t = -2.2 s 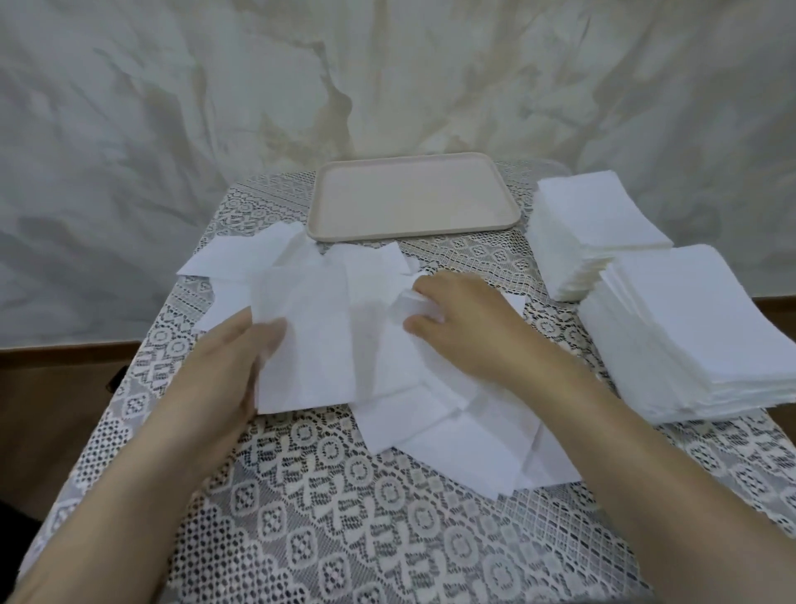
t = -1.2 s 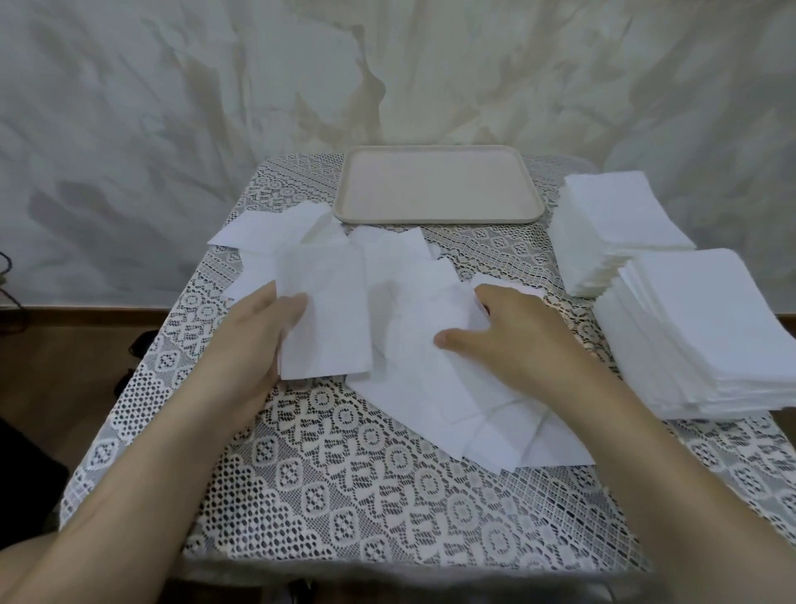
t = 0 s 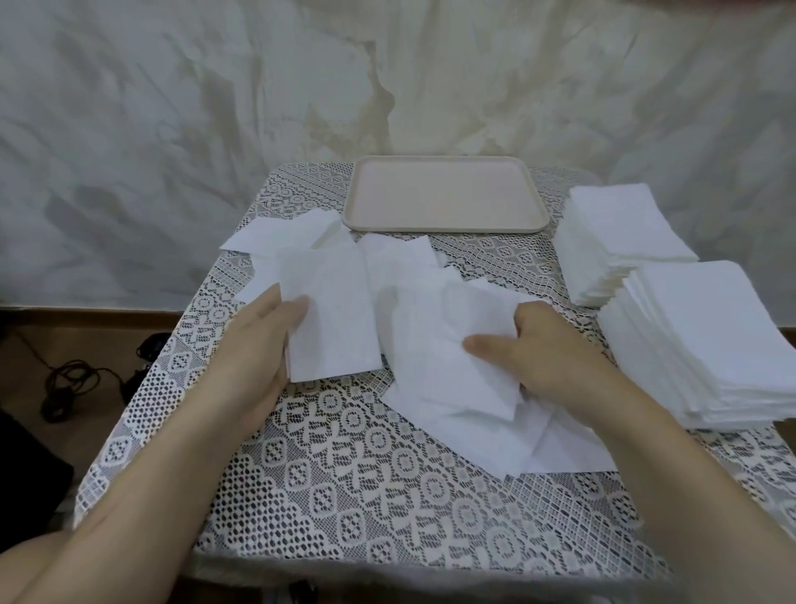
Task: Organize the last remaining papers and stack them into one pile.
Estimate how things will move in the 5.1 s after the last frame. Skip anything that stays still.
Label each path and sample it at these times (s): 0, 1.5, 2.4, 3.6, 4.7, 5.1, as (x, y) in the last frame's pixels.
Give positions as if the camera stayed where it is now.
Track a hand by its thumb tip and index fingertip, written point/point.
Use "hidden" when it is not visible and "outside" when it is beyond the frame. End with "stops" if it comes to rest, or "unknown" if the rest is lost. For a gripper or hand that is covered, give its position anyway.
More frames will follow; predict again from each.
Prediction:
small stack of white paper napkins: (330, 313) (385, 335) (398, 350) (364, 341) (237, 313) (256, 313)
white paper napkin: (473, 350) (423, 351) (427, 355) (364, 341) hidden hidden
pair of white paper napkins: (307, 233) (307, 233) (307, 233) (307, 233) (297, 235) (342, 291)
left hand: (303, 300)/(322, 284) (377, 318)/(403, 311) (374, 319)/(402, 311) (347, 318)/(361, 319) (215, 296)/(235, 296) (235, 294)/(255, 293)
right hand: (465, 339)/(478, 348) (428, 327)/(432, 333) (454, 317)/(455, 330) (425, 325)/(423, 331) (331, 248)/(314, 244) (364, 264)/(358, 260)

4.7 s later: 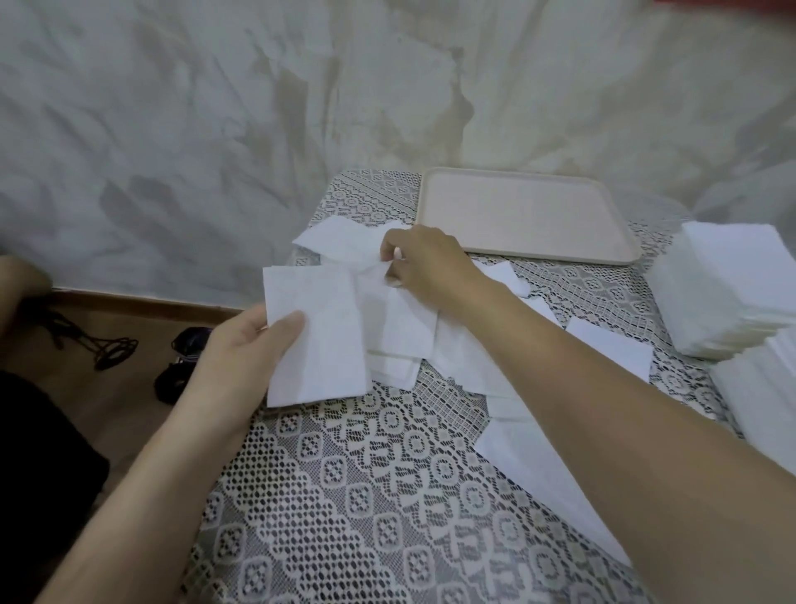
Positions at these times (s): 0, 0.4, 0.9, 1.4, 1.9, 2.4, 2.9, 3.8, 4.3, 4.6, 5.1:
small stack of white paper napkins: (316, 334) (337, 336) (432, 359) (434, 364) (431, 372) (413, 359) (431, 360) (449, 362) (455, 357) (464, 364) (504, 363)
pair of white paper napkins: (373, 249) (430, 319) (550, 379) (582, 394) (557, 365) (571, 375) (584, 371) (587, 359) (620, 323) (584, 339) (559, 345)
left hand: (295, 314)/(315, 314) (317, 314)/(336, 314) (417, 332)/(429, 329) (422, 339)/(433, 335) (420, 346)/(437, 342) (402, 335)/(419, 335) (418, 335)/(435, 331) (437, 335)/(454, 333) (437, 329)/(453, 320) (453, 323)/(460, 298) (463, 320)/(495, 298)
right hand: (407, 266)/(387, 260) (452, 290)/(445, 285) (589, 365)/(570, 364) (594, 352)/(597, 387) (546, 349)/(563, 355) (578, 362)/(593, 375) (595, 349)/(608, 378) (578, 354)/(596, 357) (628, 325)/(621, 349) (593, 340)/(605, 362) (569, 361)/(596, 381)

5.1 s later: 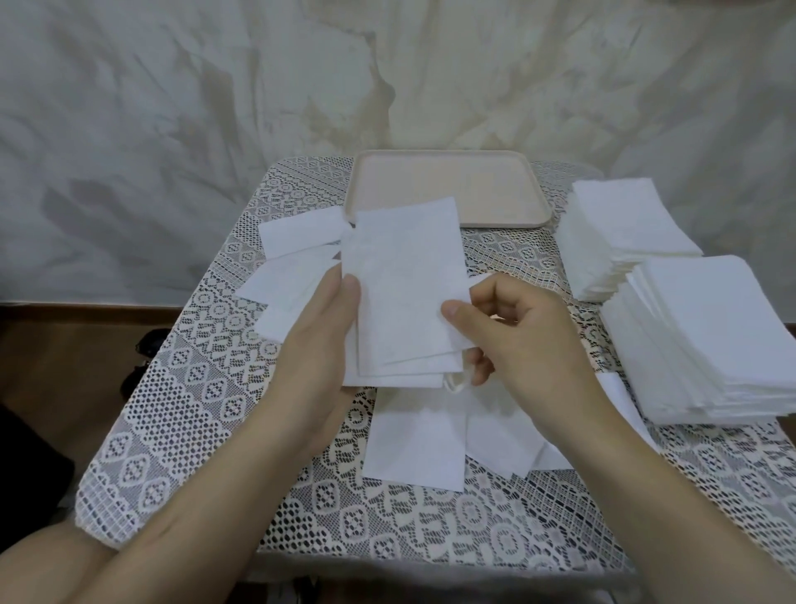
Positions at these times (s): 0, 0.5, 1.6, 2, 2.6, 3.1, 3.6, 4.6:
small stack of white paper napkins: (393, 314) (402, 310) (423, 328) (421, 331) (418, 320) (358, 308) (236, 300) (238, 305)
pair of white paper napkins: (410, 285) (420, 278) (434, 290) (428, 298) (415, 310) (358, 303) hidden hidden
few white paper napkins: (303, 232) (303, 232) (303, 232) (303, 232) (303, 232) (303, 232) (297, 226) (308, 257)
loose bunch of white paper napkins: hidden hidden (311, 296) (311, 296) (311, 296) (311, 296) (311, 296) (311, 314)
left hand: (352, 278)/(381, 257) (357, 269)/(389, 242) (388, 298)/(415, 281) (393, 305)/(419, 289) (383, 299)/(406, 280) (346, 296)/(356, 282) (223, 285)/(232, 271) (227, 289)/(235, 273)
right hand: (448, 306)/(468, 321) (454, 302)/(479, 320) (471, 296)/(473, 301) (462, 302)/(475, 307) (445, 318)/(458, 327) (406, 299)/(408, 306) (322, 245)/(326, 229) (322, 283)/(326, 272)

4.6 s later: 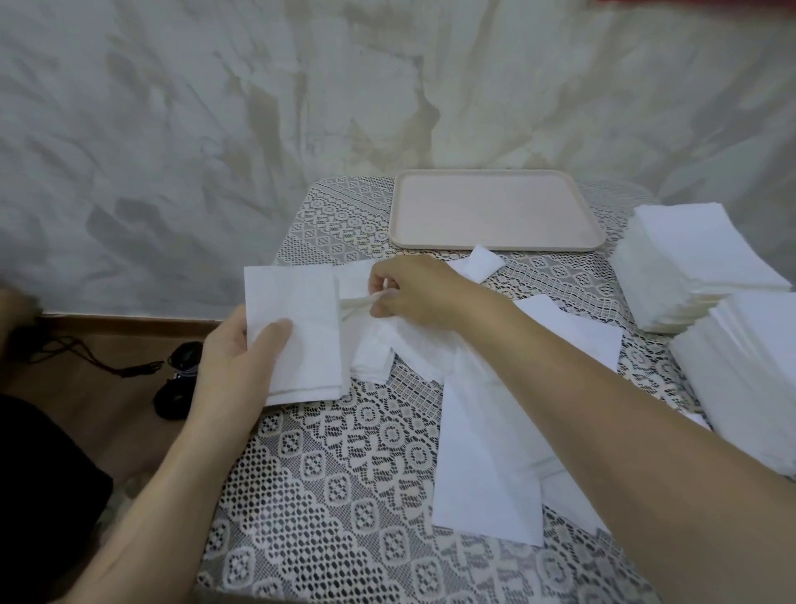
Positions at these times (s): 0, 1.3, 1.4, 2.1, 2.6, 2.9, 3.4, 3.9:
small stack of white paper napkins: (295, 334) (416, 327) (420, 326) (419, 331) (415, 336) (401, 330) (410, 338) (409, 333)
few white paper napkins: (363, 284) (552, 325) (552, 323) (597, 330) (546, 330) (559, 341) (582, 373) (614, 370)
loose bunch of white paper napkins: (372, 345) (545, 373) (546, 372) (537, 366) (515, 365) stops
left hand: (284, 317)/(293, 301) (406, 310)/(416, 297) (407, 311)/(417, 295) (404, 314)/(419, 298) (399, 319)/(416, 303) (387, 313)/(402, 296) (396, 322)/(411, 306) (396, 318)/(411, 305)
right hand: (373, 308)/(377, 298) (553, 334)/(563, 351) (551, 325)/(584, 354) (582, 308)/(582, 331) (548, 315)/(539, 315) (543, 321)/(562, 312) (559, 327)/(577, 321) (616, 320)/(628, 344)

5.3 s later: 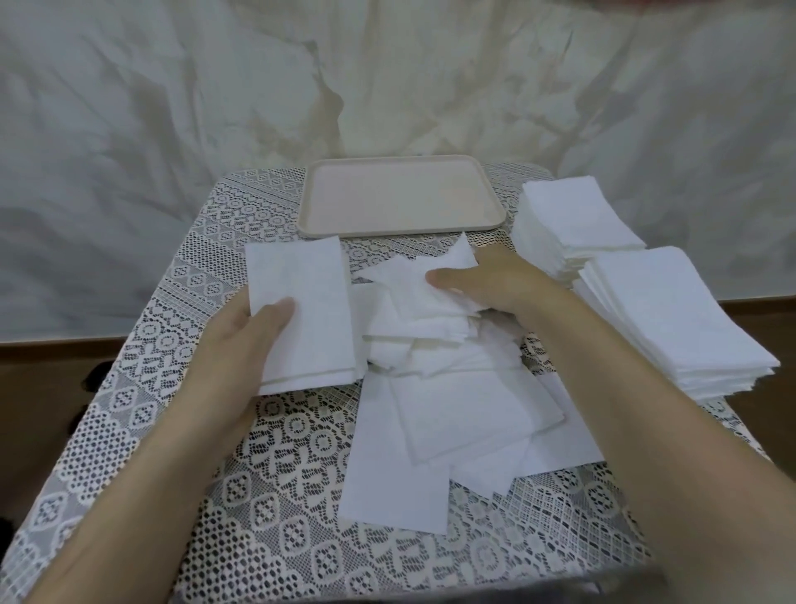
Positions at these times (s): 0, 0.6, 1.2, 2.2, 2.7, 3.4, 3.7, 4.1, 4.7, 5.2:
small stack of white paper napkins: (303, 315) (304, 317) (308, 319) (354, 333) (372, 340) (363, 348) (368, 352) stops
few white paper napkins: (425, 286) (413, 265) (422, 259) (418, 332) (428, 341) (426, 342) (420, 350) (411, 350) (372, 350) (371, 350)
left hand: (288, 298)/(299, 283) (288, 301)/(298, 284) (295, 303)/(306, 287) (337, 307)/(345, 280) (350, 315)/(359, 289) (339, 322)/(346, 293) (351, 319)/(360, 294) (348, 317)/(352, 286) (348, 325)/(355, 295) (361, 328)/(363, 307)
right hand: (433, 277)/(451, 287) (431, 279)/(433, 277) (428, 276)/(428, 264) (427, 332)/(421, 339) (426, 337)/(424, 343) (434, 325)/(441, 343) (430, 332)/(432, 348) (430, 321)/(475, 358) (397, 337)/(406, 344) (396, 329)/(412, 364)

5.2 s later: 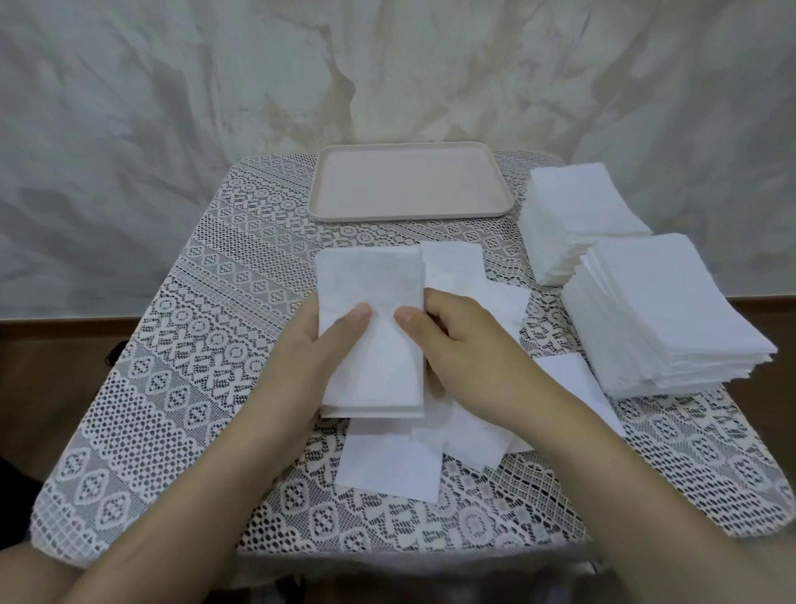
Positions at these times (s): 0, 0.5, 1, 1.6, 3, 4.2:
small stack of white paper napkins: (372, 331) (313, 316) (316, 317) (331, 315) stops
few white paper napkins: (372, 328) (313, 312) hidden hidden hidden hidden
loose bunch of white paper napkins: hidden (405, 307) (438, 324) (456, 321) (446, 317) (456, 313)
left hand: (363, 306)/(366, 286) (305, 292)/(310, 277) (307, 292)/(313, 280) (322, 290)/(330, 278) (313, 287)/(320, 273) (318, 290)/(325, 274)
right hand: (396, 307)/(412, 343) (401, 277)/(411, 263) (458, 324)/(480, 323) (493, 313)/(498, 327) (464, 310)/(469, 317) (475, 307)/(489, 319)

